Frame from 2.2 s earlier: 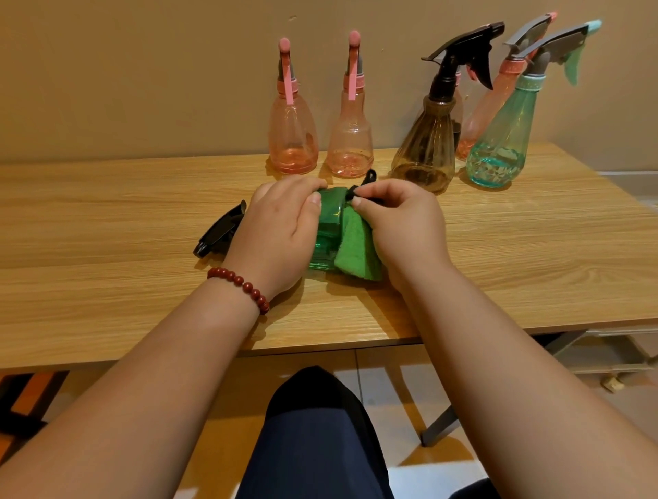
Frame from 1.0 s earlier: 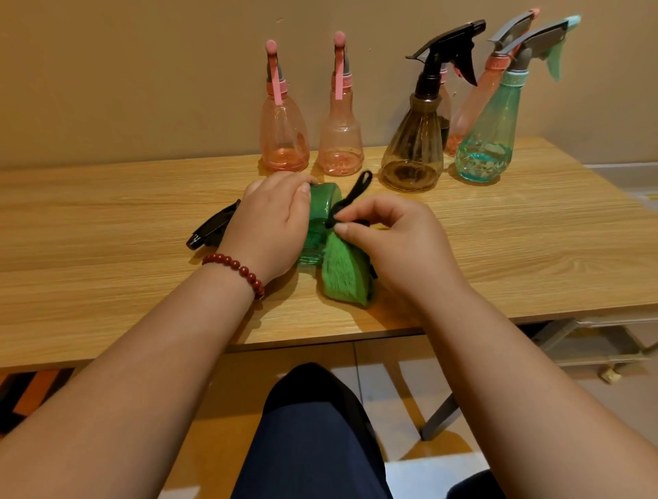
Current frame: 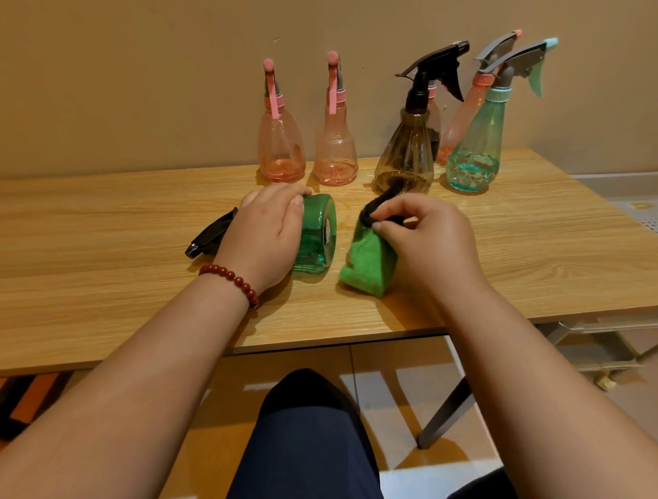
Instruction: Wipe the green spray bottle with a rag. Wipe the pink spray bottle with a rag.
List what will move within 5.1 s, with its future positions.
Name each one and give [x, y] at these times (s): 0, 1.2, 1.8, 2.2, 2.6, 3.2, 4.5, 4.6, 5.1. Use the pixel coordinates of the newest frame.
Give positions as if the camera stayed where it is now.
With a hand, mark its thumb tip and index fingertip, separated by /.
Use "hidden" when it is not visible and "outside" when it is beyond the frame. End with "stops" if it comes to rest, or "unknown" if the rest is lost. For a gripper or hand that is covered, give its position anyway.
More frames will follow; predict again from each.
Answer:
dark green spray bottle with black trigger: [306, 233] [296, 225] [327, 165] [382, 160] [397, 159] [458, 169] [447, 170] stops
left hand: [292, 194]/[305, 189] [279, 222]/[278, 201] [333, 177]/[323, 168] [396, 170]/[373, 159] [394, 151]/[383, 153] [391, 194]/[390, 186] [380, 204]/[386, 204] [381, 204]/[386, 203] [365, 197]/[371, 194]
right hand: [372, 218]/[367, 216] [297, 251]/[325, 190] [318, 225]/[356, 158] [358, 206]/[405, 147] [418, 185]/[432, 147] [426, 181]/[486, 142] [428, 187]/[485, 152] [431, 187]/[486, 150] [408, 203]/[414, 193]

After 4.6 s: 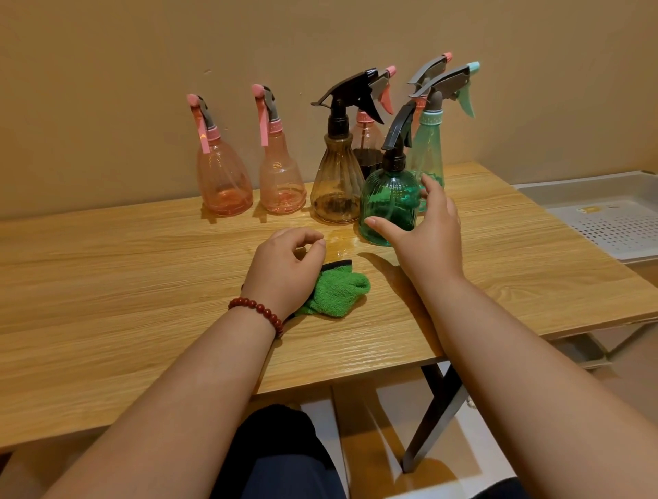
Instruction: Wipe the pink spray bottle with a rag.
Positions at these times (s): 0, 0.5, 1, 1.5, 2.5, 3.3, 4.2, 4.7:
green rag with black trim: [336, 291] [336, 291] [306, 288] [271, 249] [277, 256] [318, 196] [281, 185] [279, 195]
pink spray bottle with rounded body: [221, 170] [221, 170] [221, 170] [221, 170] [205, 181] [239, 200] [224, 200] [218, 197]
left hand: [319, 236]/[326, 234] [300, 231]/[308, 226] [219, 228]/[214, 207] [193, 202]/[182, 181] [216, 194]/[186, 162] [225, 202]/[209, 172] [208, 202]/[202, 159] [203, 198]/[198, 159]
right hand: [369, 215]/[423, 174] [343, 235]/[351, 223] [279, 292]/[271, 272] [225, 244]/[230, 236] [213, 262]/[225, 241] [256, 187]/[255, 154] [240, 194]/[231, 163] [237, 199]/[220, 169]

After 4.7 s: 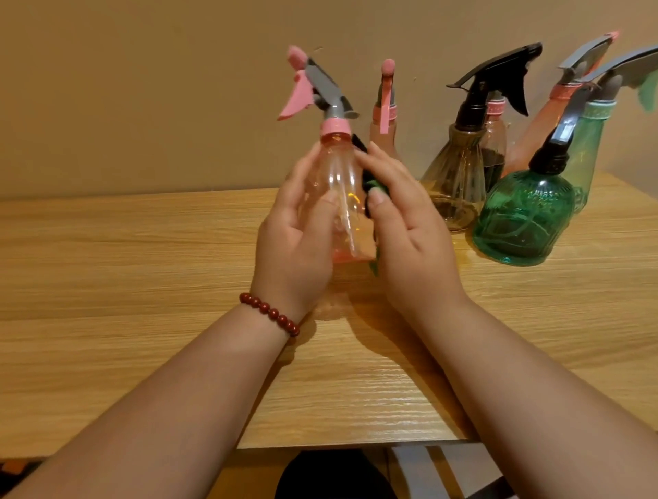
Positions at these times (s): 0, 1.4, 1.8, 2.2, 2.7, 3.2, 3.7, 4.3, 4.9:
green rag with black trim: [372, 193] [397, 210] [411, 216] [410, 208] [415, 228] [371, 189] [371, 186] [400, 208] [389, 182]
pink spray bottle with rounded body: [339, 189] [352, 187] [374, 203] [379, 217] [374, 198] [348, 187] [344, 187] [357, 193] [364, 202]
left hand: [330, 189]/[325, 143] [343, 189]/[327, 138] [374, 218]/[367, 153] [382, 232]/[381, 161] [360, 203]/[356, 150] [349, 188]/[335, 139] [337, 186]/[327, 140] [344, 187]/[333, 139] [366, 208]/[357, 147]
right hand: [370, 193]/[352, 156] [405, 180]/[385, 149] [409, 179]/[400, 143] [411, 178]/[412, 144] [409, 178]/[385, 170] [372, 195]/[378, 144] [369, 191]/[372, 143] [404, 185]/[378, 172] [395, 186]/[398, 139]

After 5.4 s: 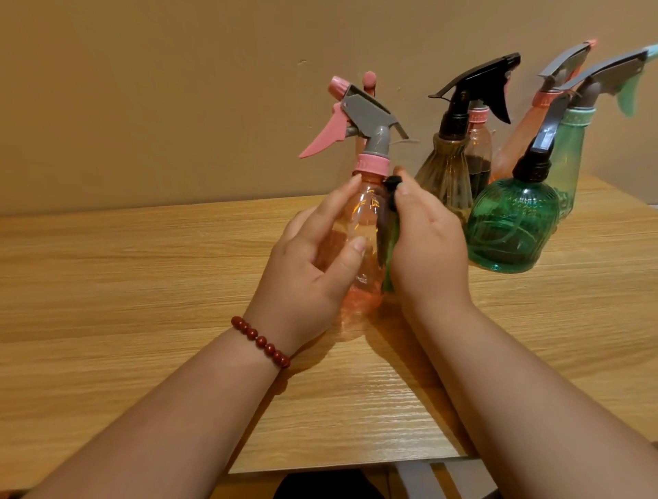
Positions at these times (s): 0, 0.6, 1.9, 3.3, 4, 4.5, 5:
green rag with black trim: [390, 231] [372, 231] [364, 247] [374, 269] [390, 242] [396, 238] [403, 240]
pink spray bottle with rounded body: [360, 228] [342, 208] [336, 209] [337, 208] [357, 211] [362, 214] [362, 217]
left hand: [357, 236]/[356, 173] [351, 218]/[329, 154] [336, 215]/[331, 159] [330, 202]/[326, 161] [349, 222]/[348, 168] [358, 235]/[354, 173] [355, 238]/[350, 169]
right hand: [396, 186]/[376, 166] [367, 189]/[379, 137] [357, 199]/[353, 148] [357, 205]/[350, 148] [383, 192]/[381, 139] [383, 185]/[386, 135] [396, 187]/[386, 159]

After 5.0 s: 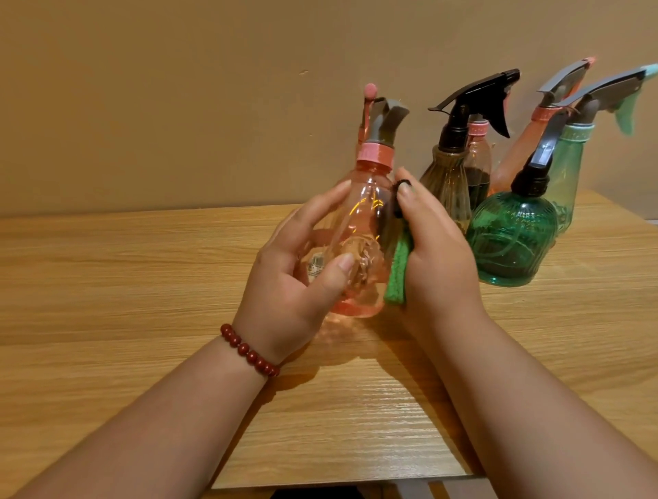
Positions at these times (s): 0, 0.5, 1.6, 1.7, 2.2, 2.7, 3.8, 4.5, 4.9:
green rag with black trim: [401, 252] [388, 224] [376, 256] [387, 223] [363, 272] [374, 262] [366, 236] [350, 263] [373, 270]
pink spray bottle with rounded body: [360, 228] [350, 244] [332, 219] [336, 216] [318, 202] [335, 206] [299, 192] [302, 277] [307, 279]
left hand: [352, 250]/[348, 181] [371, 267]/[354, 181] [338, 229]/[321, 167] [339, 221]/[317, 162] [330, 218]/[285, 163] [345, 215]/[308, 147] [308, 191]/[248, 148] [296, 238]/[315, 218] [296, 236]/[313, 224]
right hand: [394, 198]/[385, 170] [370, 204]/[385, 156] [368, 205]/[345, 194] [372, 207]/[362, 177] [377, 203]/[349, 196] [385, 199]/[361, 189] [325, 222]/[357, 164] [308, 251]/[325, 222] [373, 200]/[363, 211]

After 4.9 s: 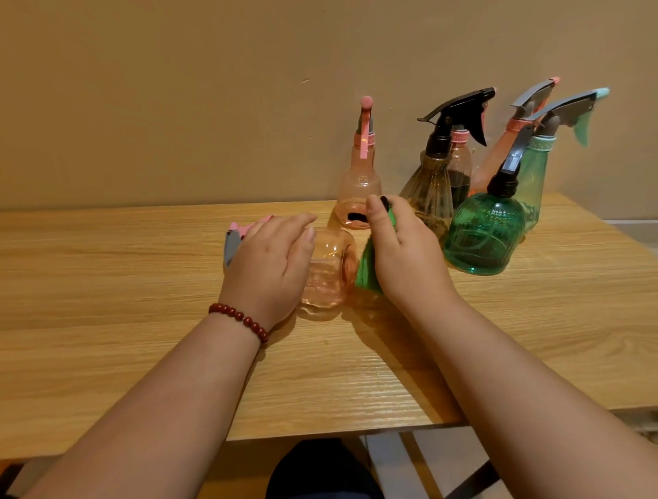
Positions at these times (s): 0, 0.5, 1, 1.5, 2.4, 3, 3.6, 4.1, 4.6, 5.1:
green rag with black trim: [370, 257] [367, 273] [365, 270] [370, 274] [363, 267] [369, 292] [358, 299] [366, 306] [370, 303] [372, 297]
pink spray bottle with rounded body: [313, 265] [319, 266] [333, 263] stops
left hand: [305, 228]/[317, 219] [321, 228]/[322, 211] [327, 223]/[338, 218] [323, 222]/[337, 219] stops
right hand: [371, 197]/[361, 207] [371, 231]/[367, 210] [362, 233]/[361, 216] [364, 232]/[363, 223] [359, 220]/[360, 221] [366, 245]/[367, 247] [351, 253]/[355, 256] [353, 263]/[362, 265] [360, 261]/[367, 259] [366, 257]/[370, 258]

